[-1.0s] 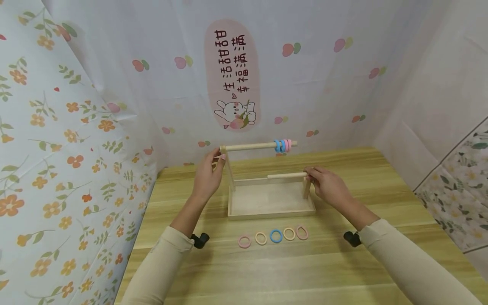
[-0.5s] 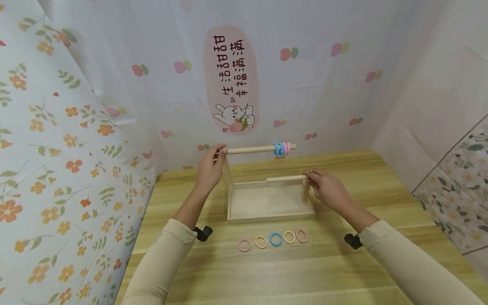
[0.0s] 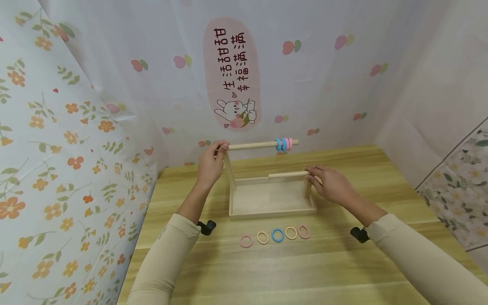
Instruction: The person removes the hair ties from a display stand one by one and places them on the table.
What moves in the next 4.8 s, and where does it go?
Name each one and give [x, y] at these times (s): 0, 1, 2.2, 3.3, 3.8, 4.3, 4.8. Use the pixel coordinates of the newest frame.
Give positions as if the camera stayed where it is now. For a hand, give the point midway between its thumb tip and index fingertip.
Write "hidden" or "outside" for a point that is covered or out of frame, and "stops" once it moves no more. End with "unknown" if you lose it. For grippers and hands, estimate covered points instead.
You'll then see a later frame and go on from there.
pink hair tie: [291, 144] [291, 144] [291, 144] [294, 143] [300, 142] [307, 148] [307, 149]
right hand: [309, 175] [304, 155] [295, 144] [295, 143] [302, 142] [308, 149] [309, 152]

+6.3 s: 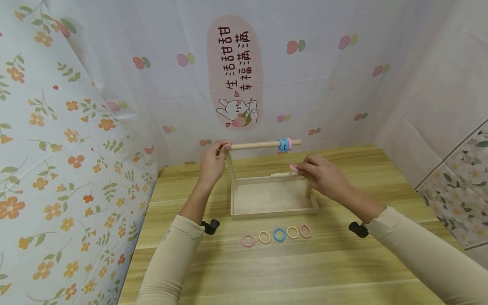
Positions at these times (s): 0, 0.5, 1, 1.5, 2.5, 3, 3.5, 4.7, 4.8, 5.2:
pink hair tie: [294, 169] [291, 174] [287, 179] [283, 184] [274, 203] [270, 213] [265, 223] [252, 256] [251, 258] [247, 261]
right hand: [302, 172] [297, 176] [294, 181] [288, 192] [283, 209] [278, 219] [274, 229] [258, 256] [257, 258] [253, 262]

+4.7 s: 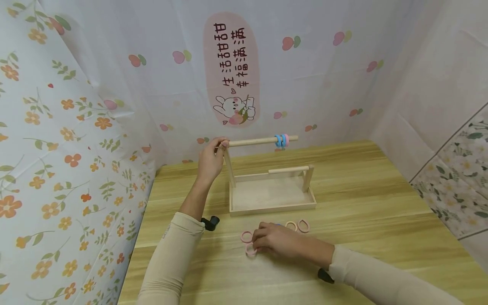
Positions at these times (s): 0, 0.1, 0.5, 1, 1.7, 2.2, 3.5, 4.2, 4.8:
right hand: [257, 252] [256, 253] [252, 257] [253, 258] [268, 213] [283, 181] [292, 145] [289, 141] [289, 140]

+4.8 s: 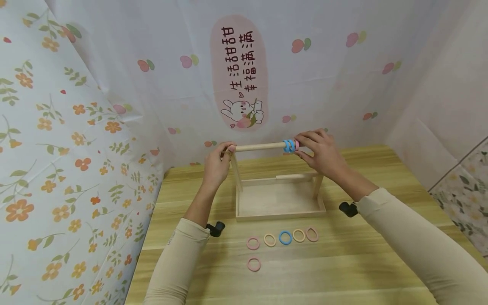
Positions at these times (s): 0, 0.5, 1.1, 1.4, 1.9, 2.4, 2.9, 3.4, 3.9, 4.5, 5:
pink hair tie: [297, 145] [303, 145] [309, 146] [312, 146] [313, 147] [312, 156] [305, 163] [300, 172] [294, 179] [290, 194] [285, 207]
right hand: [298, 146] [304, 145] [310, 146] [314, 147] [317, 149] [319, 160] [314, 167] [309, 175] [301, 183] [297, 197] [294, 210]

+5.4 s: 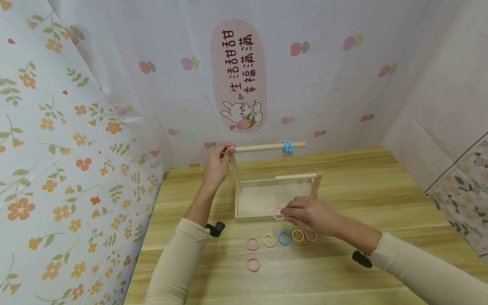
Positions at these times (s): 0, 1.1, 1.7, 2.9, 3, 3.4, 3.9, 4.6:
pink hair tie: [278, 213] [271, 251] [267, 260] stops
right hand: [287, 218] [278, 252] [274, 265] [279, 248] [280, 242] [290, 208] [299, 184] [309, 163]

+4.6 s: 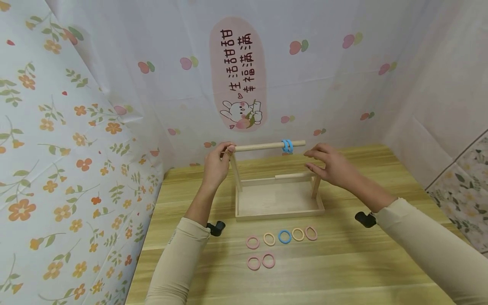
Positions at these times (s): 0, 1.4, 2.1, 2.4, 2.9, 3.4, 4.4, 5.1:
blue hair tie: [290, 147] [290, 147] [291, 146] [297, 144] [305, 145] [309, 145] [313, 154] [308, 166]
right hand: [309, 162] [293, 147] [295, 147] [300, 145] [307, 146] [312, 147] [318, 155] [315, 172]

